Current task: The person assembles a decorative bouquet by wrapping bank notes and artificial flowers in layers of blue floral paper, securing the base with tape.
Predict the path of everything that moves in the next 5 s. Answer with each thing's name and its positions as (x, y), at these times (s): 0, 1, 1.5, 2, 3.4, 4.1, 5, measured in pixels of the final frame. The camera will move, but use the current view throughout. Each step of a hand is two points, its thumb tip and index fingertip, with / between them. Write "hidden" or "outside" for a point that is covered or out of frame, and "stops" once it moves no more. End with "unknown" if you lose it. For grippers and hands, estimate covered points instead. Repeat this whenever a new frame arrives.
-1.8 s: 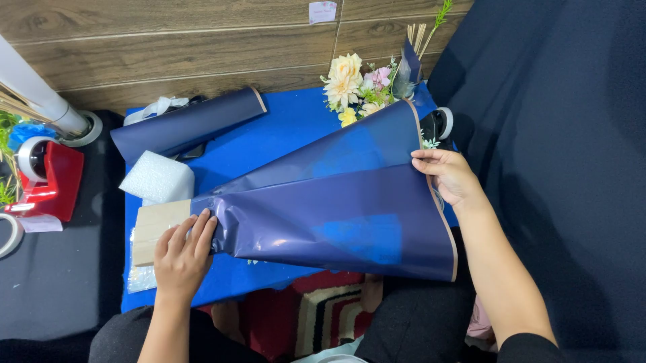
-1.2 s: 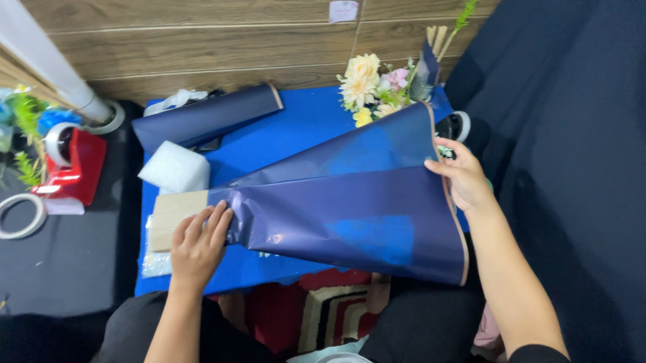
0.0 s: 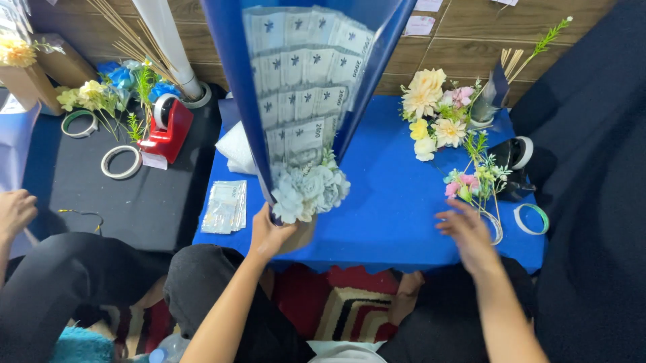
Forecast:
banknote and flower bouquet in blue wrap: (303, 121) (357, 218) (355, 219) (355, 218) (355, 214) (357, 189) (357, 189)
left hand: (302, 219)/(287, 199) (353, 294)/(353, 278) (354, 291)/(351, 281) (354, 288)/(345, 276) (356, 284)/(345, 273) (320, 271)/(306, 260) (270, 124)/(259, 90)
right hand: (449, 215)/(448, 200) (359, 295)/(364, 275) (360, 293)/(366, 277) (362, 290)/(369, 274) (355, 286)/(368, 266) (393, 273)/(397, 265) (444, 223)/(445, 216)

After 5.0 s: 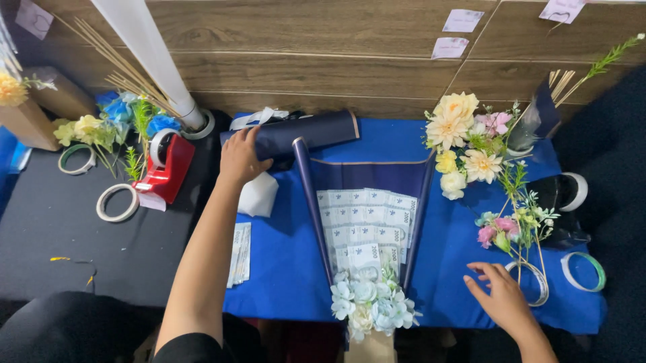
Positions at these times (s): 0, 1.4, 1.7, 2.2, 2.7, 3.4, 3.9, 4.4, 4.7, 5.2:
rolled bundle of navy wrapping sheets: (291, 135) (334, 140) (425, 205) (436, 226) (441, 233) (434, 232) (441, 235) (433, 231) stops
left hand: (270, 162)/(258, 126) (314, 177)/(305, 158) (419, 241)/(401, 215) (439, 252)/(415, 229) (419, 248)/(403, 219) (403, 242)/(390, 219) (391, 236)/(389, 198) (389, 231)/(378, 221) (412, 236)/(402, 226) (430, 230)/(406, 224)
right hand: (467, 278)/(467, 267) (448, 264)/(449, 244) (474, 221)/(465, 207) (444, 224)/(447, 219) (439, 244)/(469, 221) (451, 233)/(468, 224) (442, 241)/(468, 228) (450, 245)/(471, 232) (446, 241)/(455, 230) (452, 232)/(443, 224)

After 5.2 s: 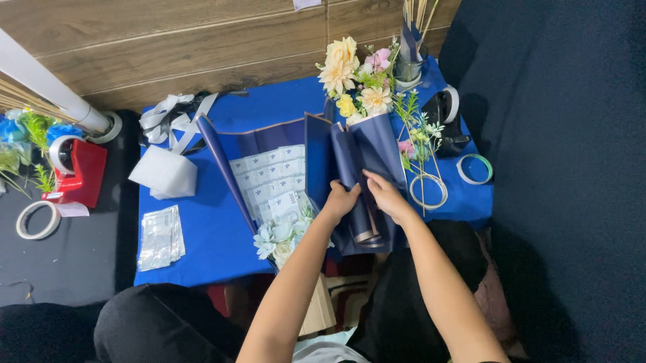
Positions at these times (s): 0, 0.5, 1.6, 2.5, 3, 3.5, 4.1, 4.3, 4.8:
rolled bundle of navy wrapping sheets: (353, 184) (346, 176) (236, 94) (240, 91) stops
navy wrapping sheet with gold edge: (384, 161) (384, 161) (363, 191) (374, 182) (400, 153) (418, 138) (417, 138) (416, 135) (429, 135)
left hand: (358, 182)/(340, 183) (351, 168)/(338, 171) (228, 106)/(225, 83) (367, 216)/(346, 175) (347, 169)/(335, 160) (355, 177)/(340, 151) (385, 188)/(359, 177) (385, 185)/(361, 173) (373, 158)/(361, 168)
right hand: (369, 177)/(364, 172) (362, 181)/(369, 166) (392, 186)/(409, 171) (394, 175)/(401, 171) (449, 159)/(463, 154) (471, 141)/(477, 144) (472, 136)/(476, 138) (472, 132)/(474, 136) (487, 132)/(484, 135)

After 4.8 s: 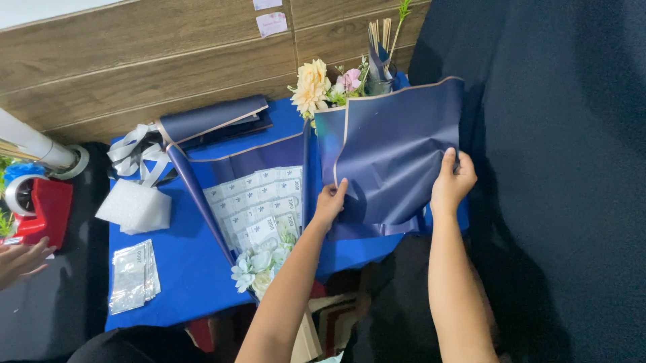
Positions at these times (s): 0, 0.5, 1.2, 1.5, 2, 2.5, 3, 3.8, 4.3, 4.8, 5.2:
navy wrapping sheet with gold edge: (397, 156) (378, 176) (337, 175) (357, 147) (364, 178) (370, 177) (363, 178) (358, 177) (233, 204) (142, 280) (150, 279)
left hand: (348, 179)/(338, 189) (331, 164)/(329, 162) (325, 178)/(327, 161) (367, 173)/(357, 156) (301, 199)/(302, 195) (356, 192)/(346, 176) (369, 183)/(366, 181) (348, 190)/(327, 176) (241, 243)/(211, 225) (152, 302)/(127, 289) (174, 304)/(140, 292)
right hand: (450, 150)/(448, 152) (446, 150)/(450, 147) (366, 209)/(374, 185) (407, 162)/(410, 161) (403, 173)/(428, 153) (400, 167)/(398, 158) (369, 208)/(380, 165) (378, 199)/(386, 162) (328, 231)/(339, 204) (309, 281)/(318, 265) (295, 283)/(320, 261)

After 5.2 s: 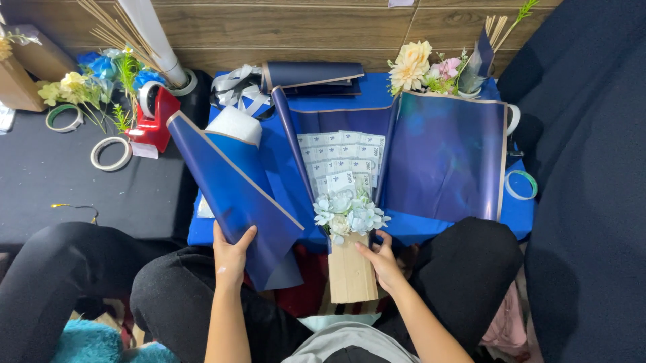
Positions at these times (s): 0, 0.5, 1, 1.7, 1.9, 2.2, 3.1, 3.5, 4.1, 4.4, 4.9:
banknote and flower bouquet in blue wrap: (345, 188) (336, 192) (454, 160) (410, 160) (380, 166) (367, 174) (368, 175) (367, 173) (371, 173) stops
navy wrapping sheet with gold edge: (240, 200) (237, 199) (301, 157) (330, 190) (319, 191) (316, 198) (312, 186) stops
left hand: (257, 226)/(228, 208) (255, 225)/(225, 208) (314, 189)/(292, 162) (328, 208)/(321, 202) (330, 214)/(324, 208) (334, 225)/(329, 221) (322, 216)/(318, 213) (332, 240)/(329, 235) (339, 244)/(338, 247) stops
right hand: (356, 243)/(377, 231) (346, 249)/(378, 225) (429, 244)/(461, 222) (406, 245)/(421, 227) (387, 245)/(401, 230) (375, 250)/(391, 236) (372, 251)/(390, 237) (370, 250)/(383, 234) stops

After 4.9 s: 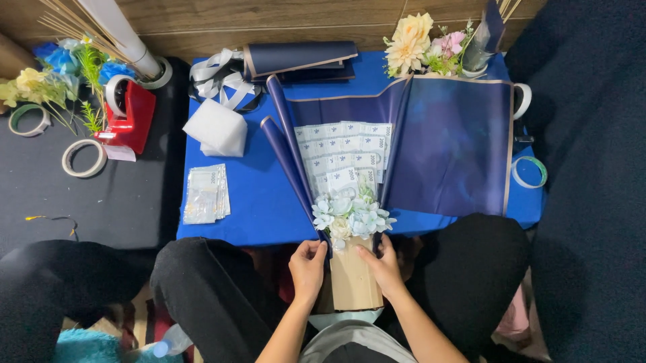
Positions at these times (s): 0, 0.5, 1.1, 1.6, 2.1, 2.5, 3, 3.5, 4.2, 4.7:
right hand: (358, 247)/(370, 228) (358, 246)/(371, 227) (358, 246)/(369, 228) (353, 243)/(365, 225) (343, 237)/(372, 223) stops

